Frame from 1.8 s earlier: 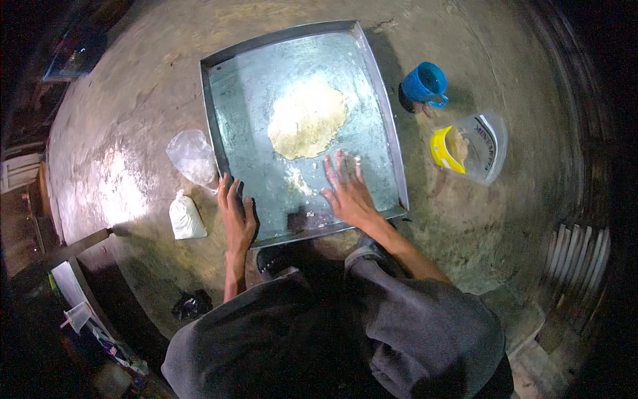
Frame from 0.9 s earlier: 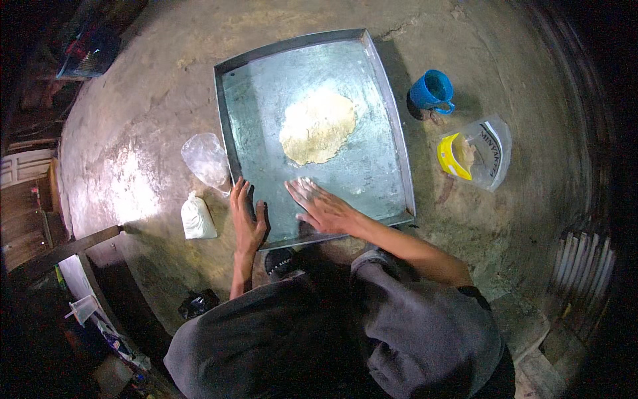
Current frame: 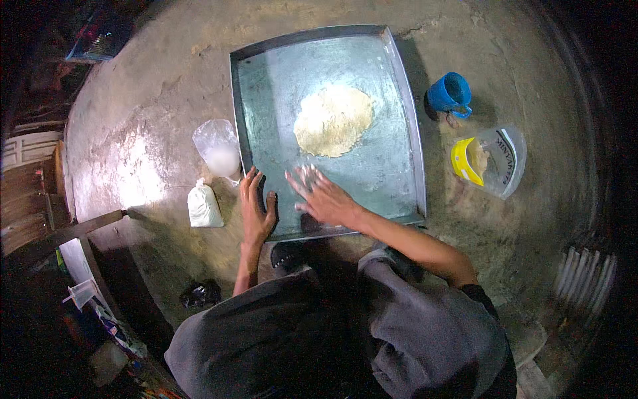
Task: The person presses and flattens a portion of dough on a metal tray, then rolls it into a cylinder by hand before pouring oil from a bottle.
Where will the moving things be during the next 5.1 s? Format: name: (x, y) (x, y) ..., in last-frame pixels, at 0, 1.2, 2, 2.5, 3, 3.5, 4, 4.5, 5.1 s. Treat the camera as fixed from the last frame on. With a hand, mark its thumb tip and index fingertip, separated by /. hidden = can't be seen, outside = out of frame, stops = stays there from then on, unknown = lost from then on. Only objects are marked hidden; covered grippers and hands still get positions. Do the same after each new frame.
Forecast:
small pile of dough crumbs: (308, 173) (318, 182) (318, 182) (318, 182) (318, 182) (318, 182) (318, 182) hidden hidden
left hand: (271, 191)/(261, 172) (273, 193)/(263, 173) (272, 192)/(263, 173) (268, 195)/(257, 177) (271, 195)/(262, 176) (272, 195)/(263, 177) (272, 196)/(265, 178) (274, 196)/(266, 178) (292, 190)/(283, 168)
right hand: (296, 206)/(287, 173) (320, 193)/(332, 144) (323, 184)/(335, 130) (315, 189)/(322, 134) (326, 178)/(340, 128) (310, 209)/(308, 179) (324, 198)/(326, 165) unknown

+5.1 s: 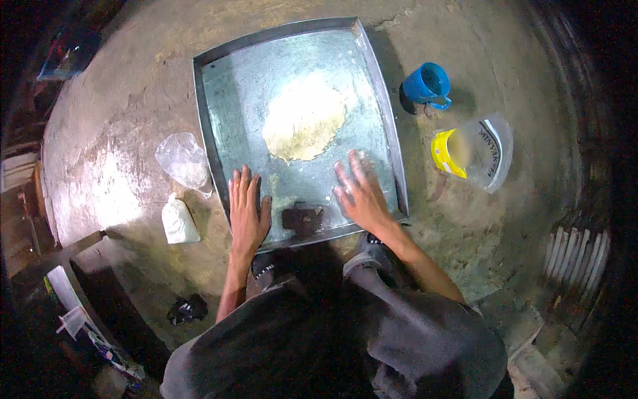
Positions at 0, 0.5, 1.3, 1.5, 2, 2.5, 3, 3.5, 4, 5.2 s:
small pile of dough crumbs: hidden hidden hidden hidden hidden hidden hidden hidden (244, 206) (288, 215)
left hand: (267, 197)/(255, 175) (291, 204)/(289, 180) (236, 205)/(236, 187) (240, 204)/(235, 185) (237, 204)/(233, 185) (233, 215)/(224, 198) (242, 226)/(228, 199) (239, 224)/(227, 200) (232, 214)/(224, 197) (235, 214)/(222, 197)
right hand: (336, 193)/(339, 165) (311, 209)/(307, 181) (278, 217)/(267, 195) (280, 201)/(271, 179) (284, 229)/(280, 213) (255, 196)/(234, 172) (266, 210)/(236, 194) (279, 217)/(259, 205) (283, 221)/(273, 215) (335, 202)/(316, 191)

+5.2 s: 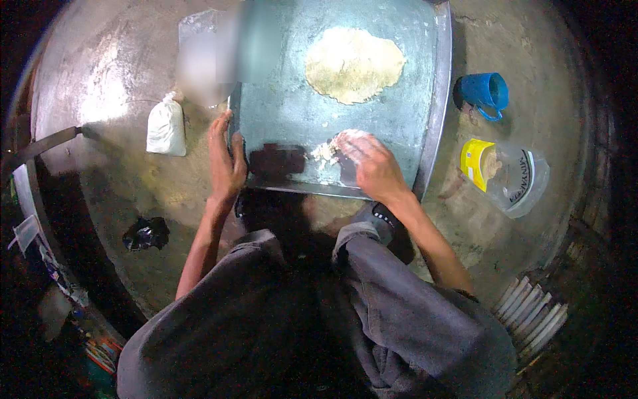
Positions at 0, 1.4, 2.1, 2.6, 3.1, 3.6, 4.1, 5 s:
small pile of dough crumbs: (325, 153) (347, 150) stops
left hand: (236, 135)/(228, 112) (227, 134)/(220, 113) (231, 132)/(224, 111) (227, 132)/(221, 112) (291, 149)/(300, 129) (349, 169)/(344, 152) (328, 148)/(327, 137) (317, 152)/(324, 140)
right hand: (355, 160)/(339, 140) (365, 172)/(391, 143) (357, 153)/(358, 125) (338, 149)/(333, 134) (348, 142)/(345, 133) (354, 141)/(361, 123) (352, 147)/(346, 131) (373, 140)/(359, 123)

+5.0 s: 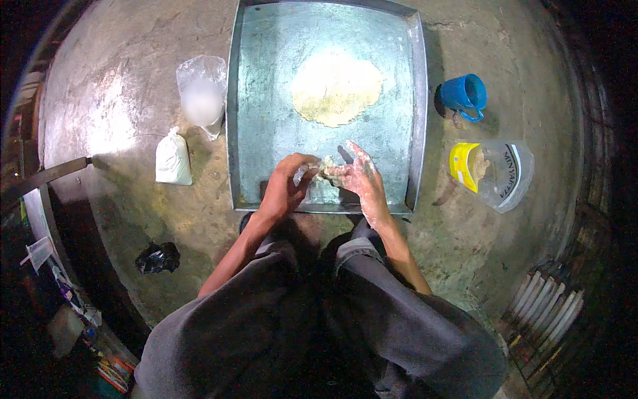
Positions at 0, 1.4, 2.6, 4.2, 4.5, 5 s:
left hand: (310, 174)/(315, 162) (318, 190)/(328, 183) (292, 171)/(300, 157) (288, 186)/(284, 155) (284, 195)/(286, 163) (284, 200)/(288, 159)
right hand: (358, 158)/(346, 143) (367, 151)/(346, 145) (337, 176)/(334, 151) (320, 192)/(330, 165) (337, 181)/(349, 153) (332, 190)/(325, 156)

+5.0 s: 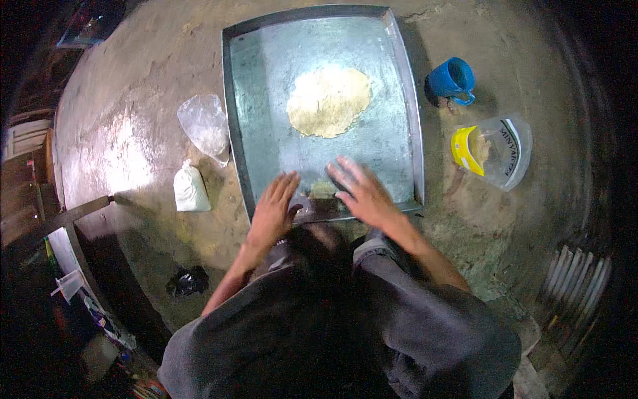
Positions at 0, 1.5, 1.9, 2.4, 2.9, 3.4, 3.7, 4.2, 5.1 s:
left hand: (299, 213)/(297, 174) (314, 190)/(295, 140) (318, 186)/(296, 134) (314, 196)/(294, 145) (295, 189)/(283, 139) (309, 186)/(285, 131) (320, 191)/(295, 135) (313, 180)/(283, 137) (307, 126)/(291, 103)
right hand: (343, 197)/(330, 166) (332, 189)/(342, 127) (330, 185)/(347, 129) (329, 195)/(337, 139) (338, 198)/(351, 137) (349, 186)/(363, 125) (332, 181)/(346, 120) (336, 176)/(353, 124) (360, 88)/(363, 64)

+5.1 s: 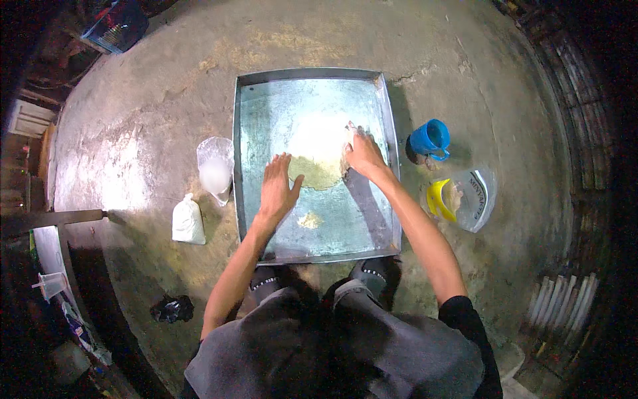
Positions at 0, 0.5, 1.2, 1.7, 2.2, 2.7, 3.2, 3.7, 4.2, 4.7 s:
pale yellow dough: (321, 155) (321, 156) (314, 161) (314, 165) (314, 168) (310, 174) (312, 181) (334, 181) (333, 198) (311, 195)
left hand: (299, 177)/(287, 155) (296, 180)/(287, 160) (292, 167)/(288, 145) (310, 157)/(320, 131) (308, 165)/(312, 155) (306, 178)/(314, 152) (304, 187)/(301, 173) (339, 205)/(326, 170) (309, 200)/(310, 196) (305, 192)/(303, 177)
right hand: (348, 145)/(353, 124) (344, 141)/(352, 132) (332, 166)/(341, 147) (330, 167)/(334, 152) (327, 180)/(332, 163) (325, 183)/(328, 169) (320, 192)/(325, 174) (352, 160)/(324, 161) (332, 177)/(327, 184) (327, 175)/(311, 183)

